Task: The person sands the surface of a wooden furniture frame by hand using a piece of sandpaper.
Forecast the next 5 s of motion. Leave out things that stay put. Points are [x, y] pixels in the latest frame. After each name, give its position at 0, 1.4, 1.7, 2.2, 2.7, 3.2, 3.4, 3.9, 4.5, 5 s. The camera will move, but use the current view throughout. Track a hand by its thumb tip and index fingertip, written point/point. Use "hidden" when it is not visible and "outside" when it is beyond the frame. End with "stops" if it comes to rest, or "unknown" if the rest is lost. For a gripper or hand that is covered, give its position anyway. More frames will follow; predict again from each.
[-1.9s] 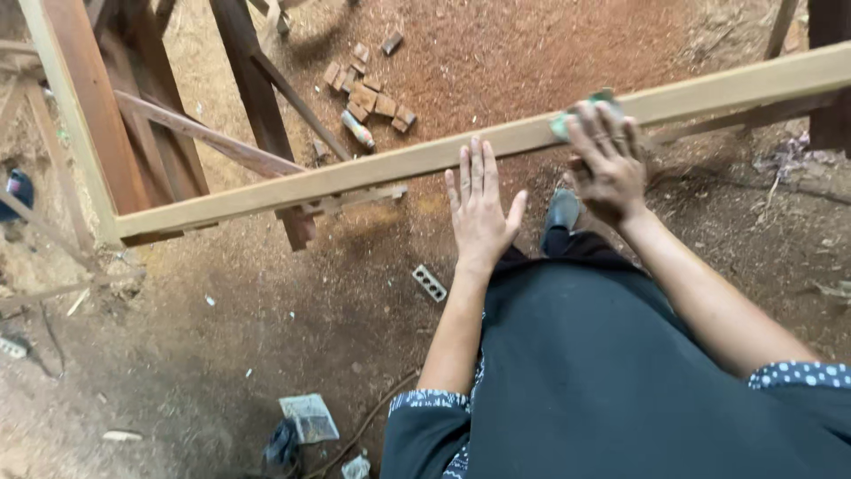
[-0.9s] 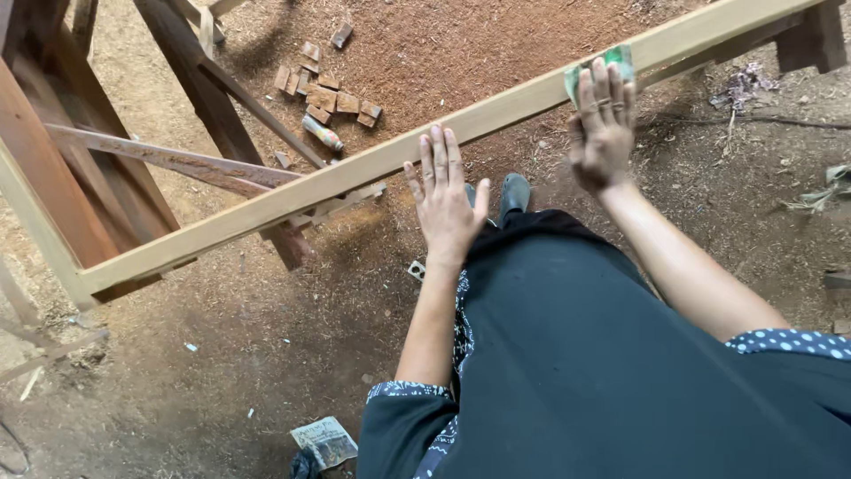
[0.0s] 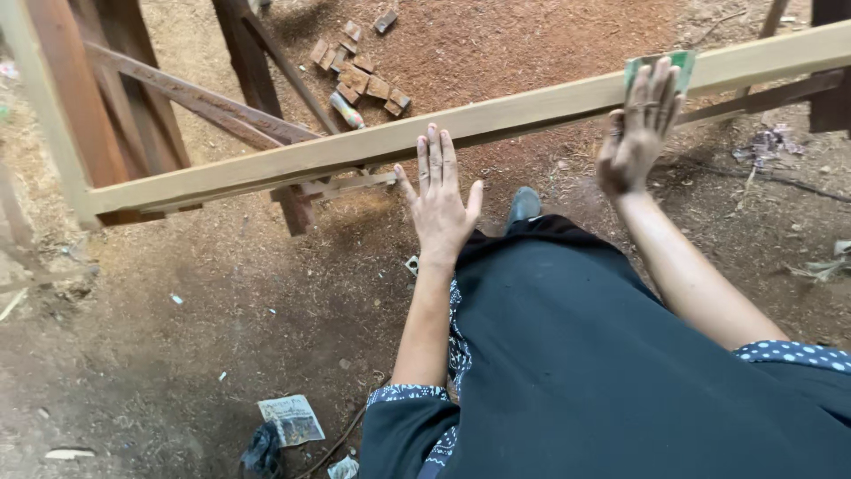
green sandpaper piece: [660, 76] [489, 124] [481, 118] [509, 116] [427, 146] [434, 146] [419, 143] [419, 140] [391, 113] [376, 117]
left hand: [480, 185]/[441, 133] [379, 203]/[352, 148] [382, 197]/[352, 147] [385, 201]/[356, 148] [387, 201]/[355, 147] [391, 195]/[356, 143] [389, 198]/[357, 145] [389, 193]/[354, 140] [389, 185]/[349, 135] [359, 191]/[314, 139]
right hand: [616, 108]/[633, 67] [462, 155]/[468, 121] [466, 150]/[472, 114] [486, 137]/[491, 99] [417, 166]/[427, 128] [431, 168]/[420, 135] [415, 175]/[411, 135] [412, 172]/[401, 131] [381, 152]/[370, 110] [371, 148]/[361, 121]

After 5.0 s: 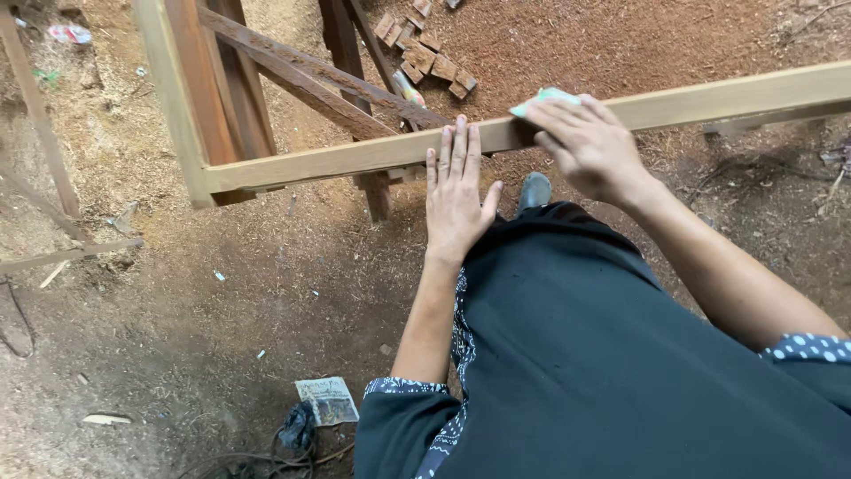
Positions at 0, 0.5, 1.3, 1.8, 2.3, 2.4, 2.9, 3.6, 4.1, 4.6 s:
green sandpaper piece: [547, 106] [510, 125] [524, 125] [489, 147] [513, 133] [594, 117] [576, 122] [511, 130] [463, 132] [431, 141]
left hand: [501, 185]/[469, 125] [430, 180]/[421, 137] [425, 179]/[414, 136] [426, 177]/[413, 134] [433, 191]/[406, 138] [434, 192]/[408, 138] [436, 197]/[409, 142] [395, 211]/[356, 158] [346, 216]/[313, 164] [353, 218]/[323, 162]
right hand: [535, 140]/[524, 109] [484, 157]/[488, 120] [491, 156]/[508, 120] [476, 171]/[485, 135] [504, 170]/[498, 135] [563, 145]/[570, 107] [541, 151]/[568, 119] [493, 164]/[502, 131] [446, 166]/[455, 132] [413, 178]/[419, 144]

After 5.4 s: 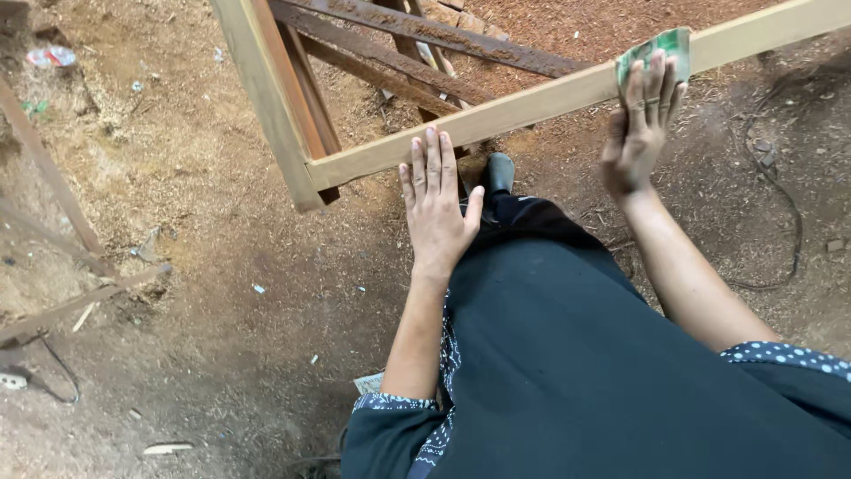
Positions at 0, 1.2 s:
green sandpaper piece: [653, 60] [416, 156]
left hand: [481, 188]/[440, 136] [368, 230]/[328, 174]
right hand: [623, 104]/[634, 63] [407, 191]/[405, 158]

